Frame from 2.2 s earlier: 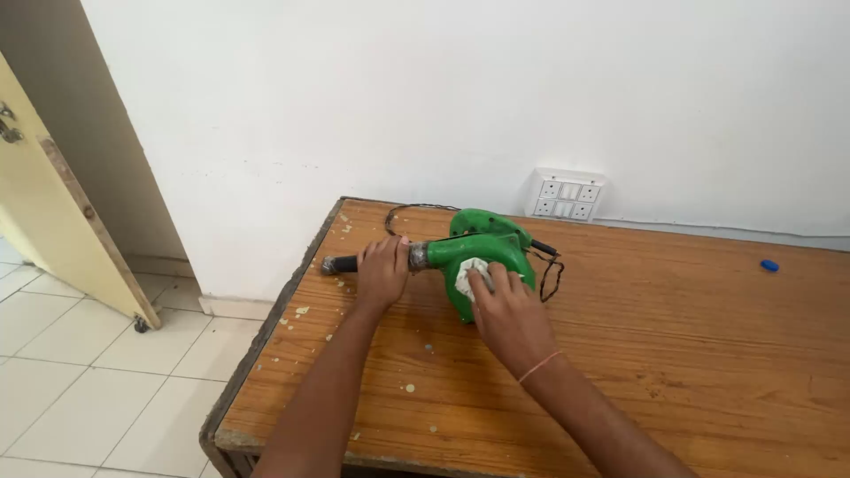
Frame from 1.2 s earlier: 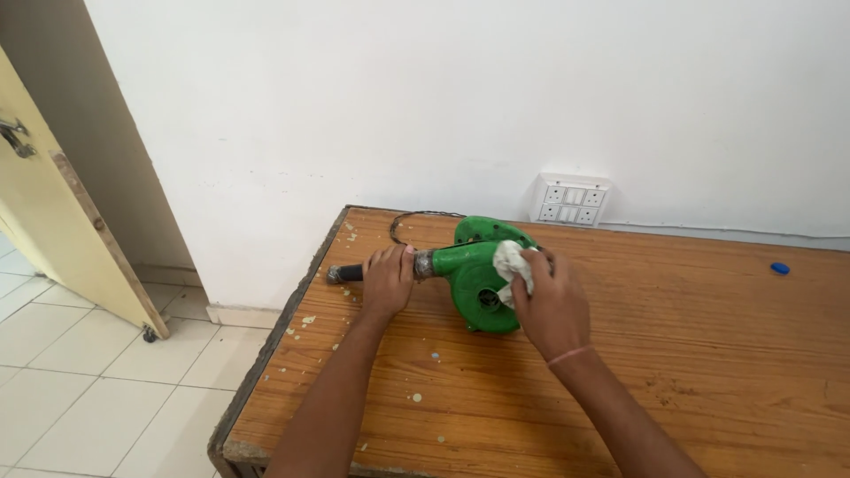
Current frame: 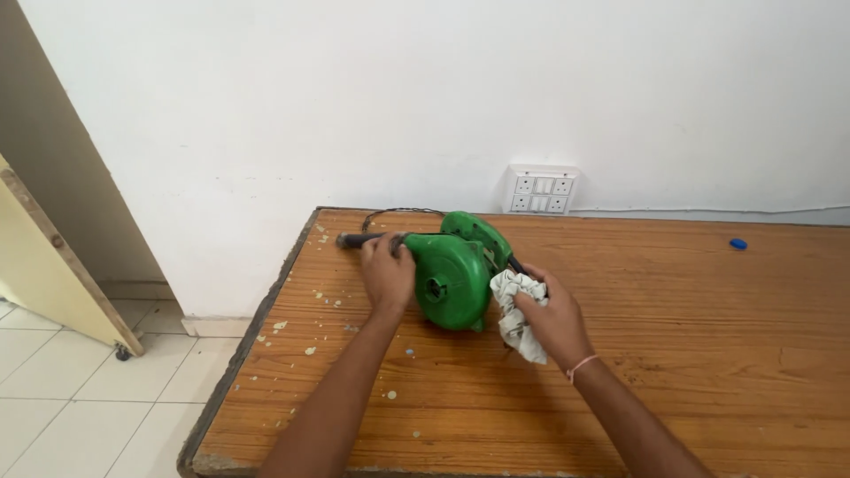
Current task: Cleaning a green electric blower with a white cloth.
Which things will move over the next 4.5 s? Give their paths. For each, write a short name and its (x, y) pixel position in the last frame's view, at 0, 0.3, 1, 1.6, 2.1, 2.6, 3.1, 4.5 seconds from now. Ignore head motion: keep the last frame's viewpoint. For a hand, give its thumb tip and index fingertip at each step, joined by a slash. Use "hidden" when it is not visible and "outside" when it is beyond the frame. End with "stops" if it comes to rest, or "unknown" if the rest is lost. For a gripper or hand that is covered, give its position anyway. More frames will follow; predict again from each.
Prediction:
white cloth: (518, 309) (495, 344) (474, 243) (480, 252) (466, 233) (466, 236) (464, 228) (462, 235)
left hand: (404, 244)/(395, 234) (481, 247)/(434, 231) (462, 253)/(444, 232) (465, 253)/(444, 232) (462, 250)/(440, 231) stops
right hand: (519, 294)/(524, 268) (497, 324)/(497, 295) (471, 241)/(475, 215) (470, 259)/(488, 247) (469, 230)/(461, 213) (466, 237)/(468, 226) (466, 216)/(467, 211) (465, 234)/(469, 224)

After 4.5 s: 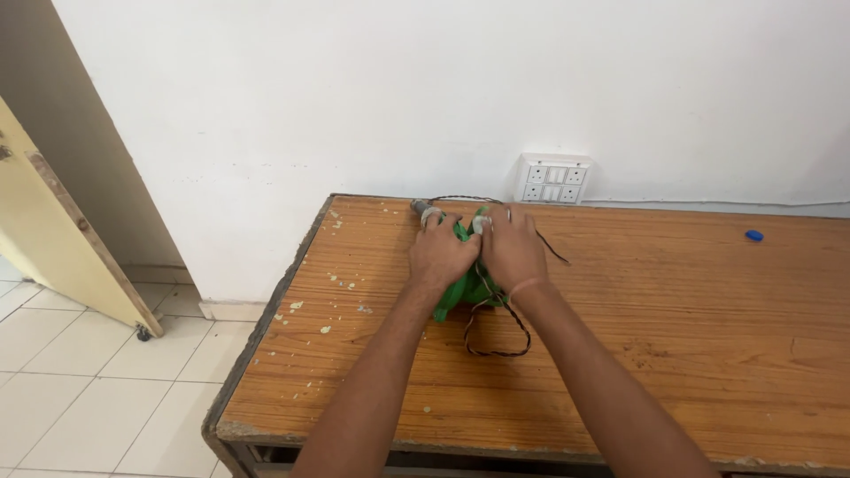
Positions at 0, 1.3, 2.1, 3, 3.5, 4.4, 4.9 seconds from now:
white cloth: (481, 224) (481, 218) (485, 220) (483, 218) (479, 210) (496, 218) (513, 288)
right hand: (484, 224)/(488, 214) (484, 228)/(493, 214) (489, 207)/(491, 203) (478, 220)/(482, 199) (471, 213)/(489, 199) (496, 216)/(505, 206) (521, 280)/(527, 261)

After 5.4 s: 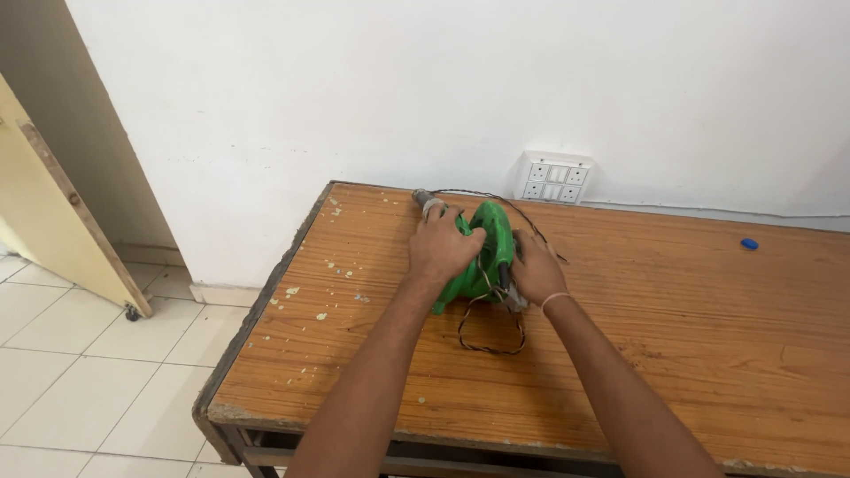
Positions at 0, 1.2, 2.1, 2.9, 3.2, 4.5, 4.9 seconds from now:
white cloth: (515, 289) (523, 287) (510, 297) (521, 309) (506, 274) (506, 302) (497, 248)
right hand: (510, 248)/(513, 234) (504, 248)/(501, 237) (513, 260)/(517, 246) (521, 288)/(522, 284) (503, 279)/(507, 263) (524, 281)/(523, 272) (484, 276)/(490, 253)

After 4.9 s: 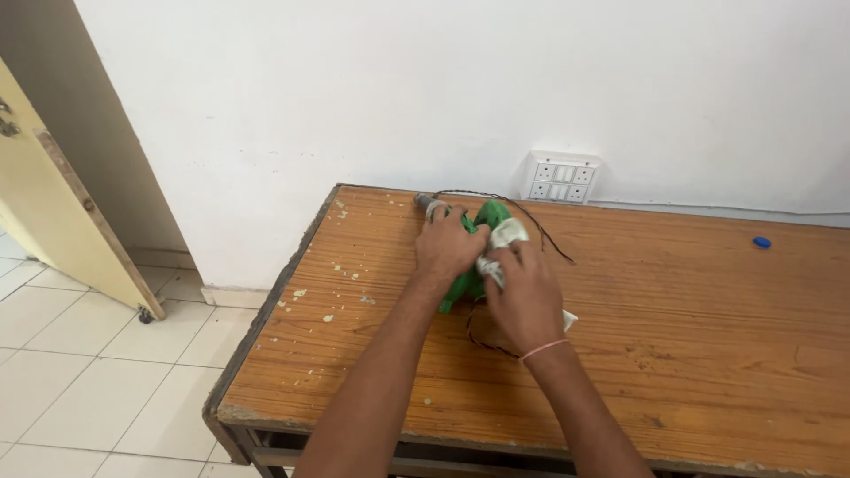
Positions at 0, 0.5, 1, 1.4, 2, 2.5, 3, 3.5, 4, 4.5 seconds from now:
white cloth: (503, 247) (528, 235) (518, 283) (509, 295) (516, 284) (516, 223) (512, 230) (486, 207) (493, 209) (542, 208)
right hand: (490, 275)/(496, 252) (523, 242)/(532, 227) (519, 256)/(523, 249) (503, 284)/(523, 265) (518, 264)/(532, 257) (516, 220)/(532, 210) (509, 234)/(518, 224) (482, 207)/(471, 196) (486, 215)/(483, 203) (547, 217)/(531, 194)

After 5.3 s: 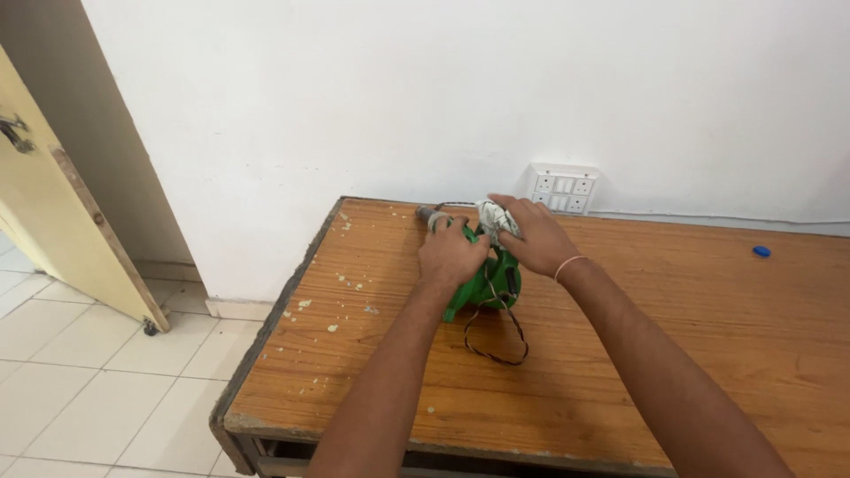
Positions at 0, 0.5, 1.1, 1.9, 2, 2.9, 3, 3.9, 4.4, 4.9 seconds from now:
white cloth: (495, 220) (509, 235) (501, 231) (522, 257) (522, 262) (521, 258) (519, 259) (524, 262) (522, 251) (526, 280)
right hand: (499, 238)/(491, 195) (501, 240)/(508, 219) (494, 238)/(516, 228) (522, 233)/(506, 237) (519, 246)/(515, 249) (523, 232)/(501, 249) (518, 239)/(507, 254) (517, 265)/(522, 245) (517, 256)/(518, 241) (525, 284)/(536, 264)

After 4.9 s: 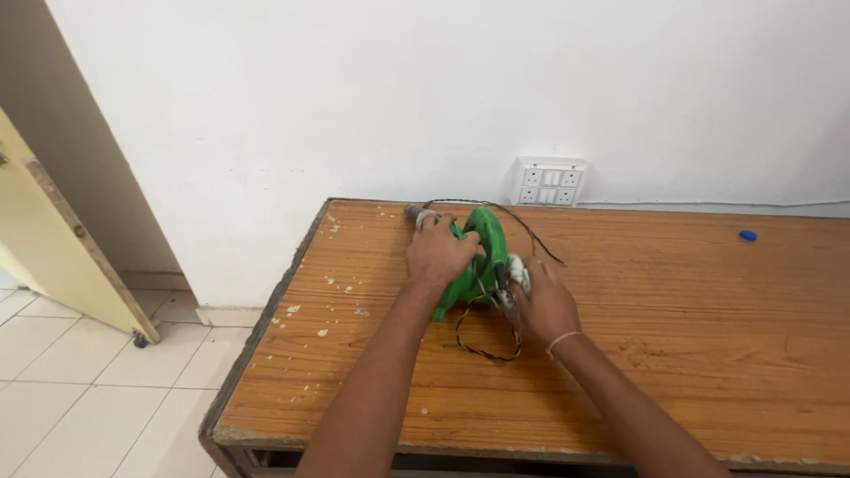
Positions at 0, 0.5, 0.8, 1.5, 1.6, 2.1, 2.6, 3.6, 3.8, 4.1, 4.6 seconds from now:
white cloth: (515, 276) (510, 246) (511, 245) (515, 231) (519, 233) (513, 274) (516, 248) (514, 235) (516, 256) (514, 269) (513, 276)
right hand: (515, 281)/(525, 260) (506, 253)/(511, 238) (503, 261)/(511, 243) (501, 256)/(505, 238) (502, 255)/(504, 236) (510, 287)/(514, 261) (503, 261)/(510, 251) (503, 261)/(505, 231) (506, 277)/(510, 251) (501, 289)/(508, 261) (512, 284)/(518, 266)

